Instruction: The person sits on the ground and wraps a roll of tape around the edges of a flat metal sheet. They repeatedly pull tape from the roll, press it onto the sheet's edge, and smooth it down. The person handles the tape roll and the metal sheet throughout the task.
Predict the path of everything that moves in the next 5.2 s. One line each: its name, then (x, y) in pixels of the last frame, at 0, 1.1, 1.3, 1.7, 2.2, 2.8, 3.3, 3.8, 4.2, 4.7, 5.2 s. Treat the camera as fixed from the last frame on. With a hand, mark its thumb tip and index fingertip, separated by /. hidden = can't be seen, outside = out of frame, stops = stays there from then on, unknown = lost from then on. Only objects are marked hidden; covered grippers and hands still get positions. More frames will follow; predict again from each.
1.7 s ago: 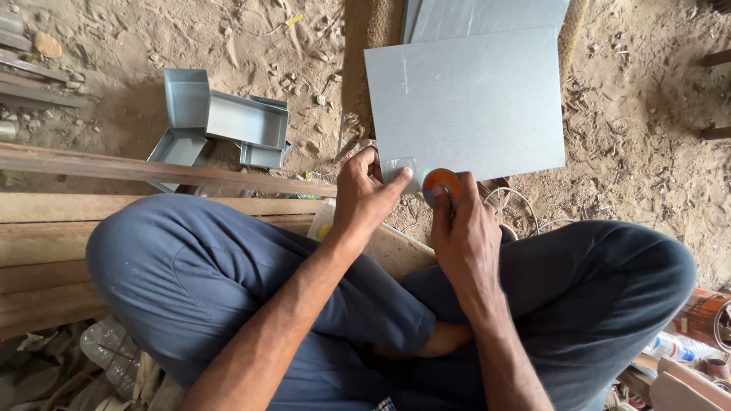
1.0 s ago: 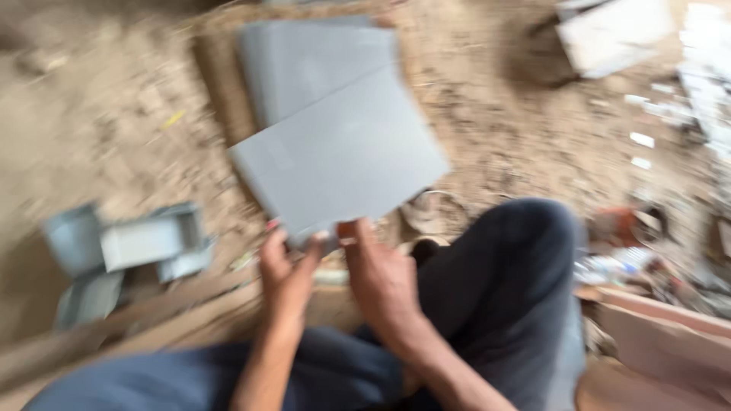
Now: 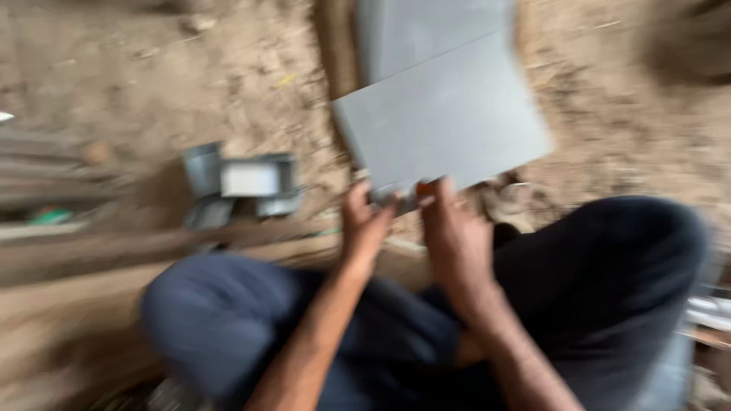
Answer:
orange and blue disc: (427, 192) (409, 163) (418, 186) (414, 170) (420, 188) (468, 182) (416, 168) (415, 172) (412, 168) (432, 229) (472, 195)
small square metal piece: (392, 198) (388, 193) (390, 195) (390, 195) (393, 196) (394, 199) (391, 199) (393, 201) (393, 200) (398, 202) (349, 184)
large flat metal sheet: (443, 120) (436, 124) (437, 122) (438, 121) (441, 122) (448, 125) (440, 127) (438, 128) (438, 129) (440, 133) (420, 131)
left hand: (396, 194)/(386, 192) (397, 192)/(391, 189) (397, 191)/(390, 190) (397, 193)/(391, 189) (401, 190)/(380, 181) (402, 194)/(394, 190) (398, 201)/(390, 190) (400, 198)/(390, 187) (397, 196)/(390, 190) (401, 197)/(393, 192) (355, 178)/(326, 169)
right hand: (425, 202)/(431, 187) (406, 167)/(419, 163) (414, 187)/(426, 183) (408, 175)/(422, 171) (415, 189)/(427, 185) (464, 185)/(470, 179) (410, 174)/(428, 148) (411, 180)/(434, 148) (406, 174)/(419, 162) (431, 232)/(437, 220) (470, 200)/(478, 165)

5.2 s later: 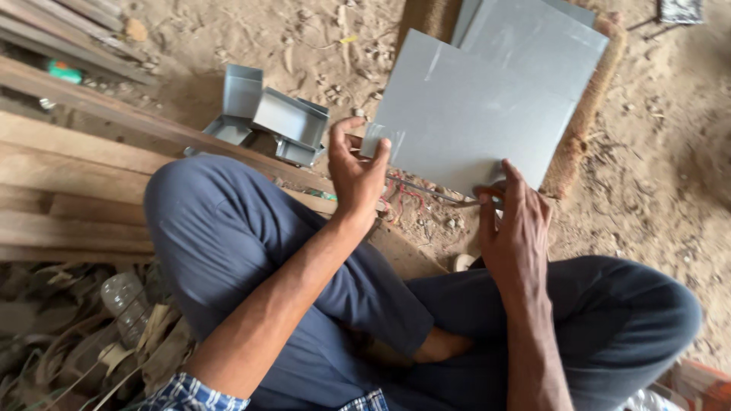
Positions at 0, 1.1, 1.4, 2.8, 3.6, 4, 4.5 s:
orange and blue disc: (491, 192) (494, 194) (495, 193) (498, 191) (498, 190) (486, 182) (421, 101)
large flat metal sheet: (466, 114) (478, 137) stops
left hand: (387, 138)/(364, 120) (388, 139)/(382, 132) (386, 141)/(380, 131) (344, 132)/(364, 144) (373, 149)/(371, 144) (369, 159)/(369, 147) (368, 160)/(372, 148)
right hand: (487, 196)/(508, 165) (492, 191)/(501, 182) (489, 189)/(496, 186) (492, 188)/(504, 189) (494, 185)/(505, 189) (481, 181)/(489, 177) (429, 105)/(431, 101)

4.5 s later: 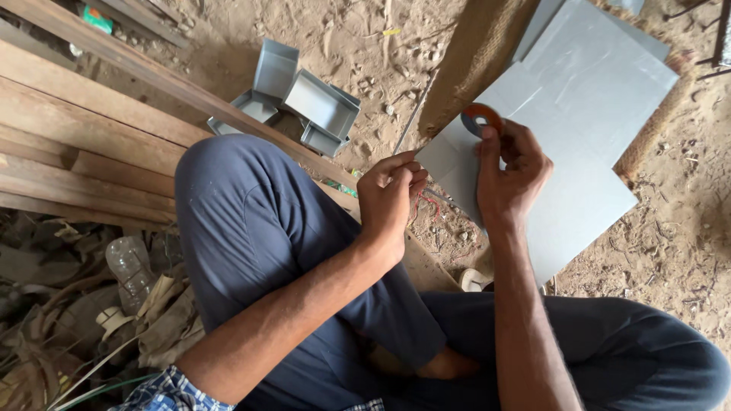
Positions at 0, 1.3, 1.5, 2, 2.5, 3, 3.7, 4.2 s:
orange and blue disc: (482, 122) (468, 129) (468, 127) (467, 127) (465, 129) (466, 132) (466, 133) (477, 146)
left hand: (407, 170)/(414, 158) (419, 173)/(412, 147) (431, 173)/(419, 146) (440, 167)/(418, 141) (431, 166)/(417, 150) (431, 159)/(426, 153) (431, 163)/(431, 146) (429, 164)/(429, 146)
right hand: (490, 129)/(493, 124) (476, 127)/(478, 128) (475, 127)/(475, 129) (473, 128)/(475, 126) (472, 131)/(474, 128) (472, 135)/(475, 131) (474, 135)/(475, 133) (486, 149)/(488, 145)

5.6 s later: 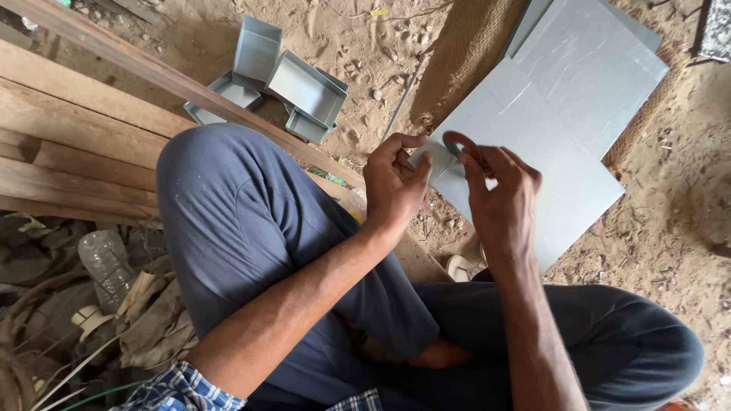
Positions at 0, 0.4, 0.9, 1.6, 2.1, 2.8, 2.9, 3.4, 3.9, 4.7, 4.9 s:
orange and blue disc: (463, 148) (447, 133) (451, 138) (447, 136) (466, 158) (465, 162) (455, 148) (468, 162) (521, 157) (580, 190) (578, 190)
large flat metal sheet: (516, 166) (515, 169) (509, 167) (509, 170) (508, 168) (509, 173) (512, 177) (514, 172) (526, 181) (556, 149) (550, 147)
left hand: (428, 158)/(425, 142) (430, 158)/(427, 143) (426, 158)/(423, 143) (427, 158)/(424, 142) (424, 160)/(423, 143) (425, 161)/(424, 148) (427, 160)/(424, 147) (427, 163)/(425, 148) (427, 148)/(423, 146) (413, 151)/(421, 151) (420, 158)/(426, 159)
right hand: (463, 157)/(461, 144) (453, 144)/(453, 137) (453, 146)/(453, 138) (451, 147)/(452, 144) (467, 167)/(469, 166) (468, 173)/(468, 169) (458, 155)/(457, 151) (471, 169)/(474, 168) (517, 163)/(524, 147) (581, 194)/(587, 186) (578, 194)/(582, 185)

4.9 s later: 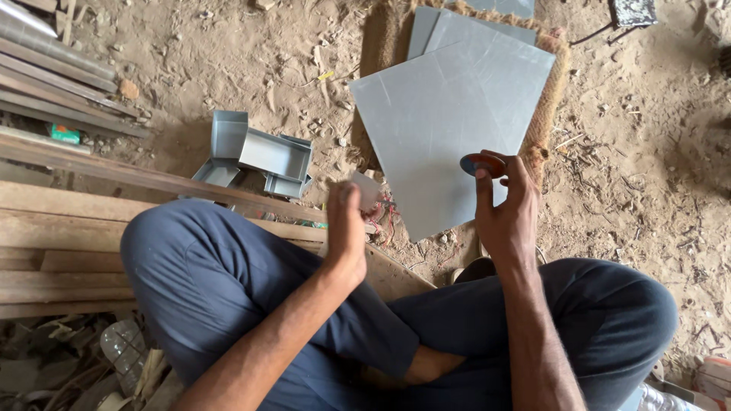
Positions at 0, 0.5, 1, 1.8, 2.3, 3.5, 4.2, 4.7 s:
orange and blue disc: (483, 166) (509, 161) (584, 165) (549, 176) (573, 183) (580, 156) (455, 153) (463, 153)
small square metal piece: (363, 191) (365, 191) (381, 192) (385, 198) (377, 189) (385, 181) (417, 183) (417, 183)
large flat metal sheet: (434, 143) (422, 134) (439, 135) stops
left hand: (355, 190)/(363, 189) (356, 185)/(364, 186) (373, 183)/(375, 188) (378, 188)/(378, 198) (367, 187)/(370, 187) (388, 204)/(372, 169) (401, 199)/(370, 176) (376, 99)/(374, 90)
right hand: (484, 168)/(486, 160) (507, 173)/(531, 149) (597, 174)/(603, 157) (544, 181)/(555, 170) (571, 187)/(585, 173) (591, 153)/(601, 148) (463, 177)/(479, 139) (446, 191)/(461, 151)

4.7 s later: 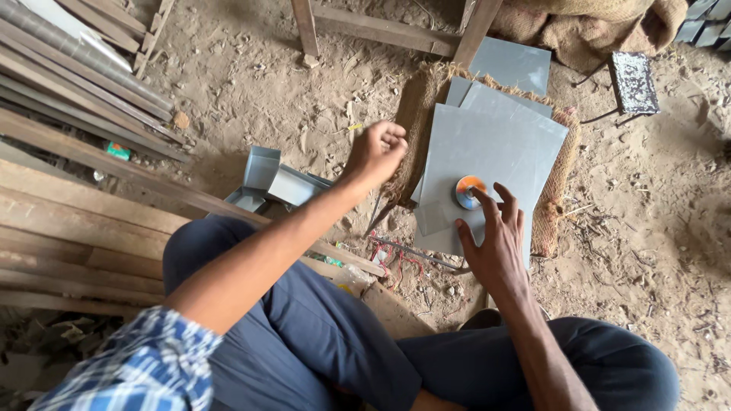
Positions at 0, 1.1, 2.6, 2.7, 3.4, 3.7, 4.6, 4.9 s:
left hand: (401, 142)/(400, 134) (406, 121)/(405, 134) (423, 128)/(415, 127) (423, 125)/(411, 131) (374, 107)/(370, 117) (414, 129)/(408, 126) (411, 124)/(409, 131) (398, 117)/(394, 124)
right hand: (460, 226)/(475, 191) (458, 225)/(475, 190) (474, 220)/(496, 190) (475, 217)/(499, 186) (468, 220)/(494, 187) (471, 219)/(494, 188) (461, 222)/(475, 188) (458, 222)/(471, 188)

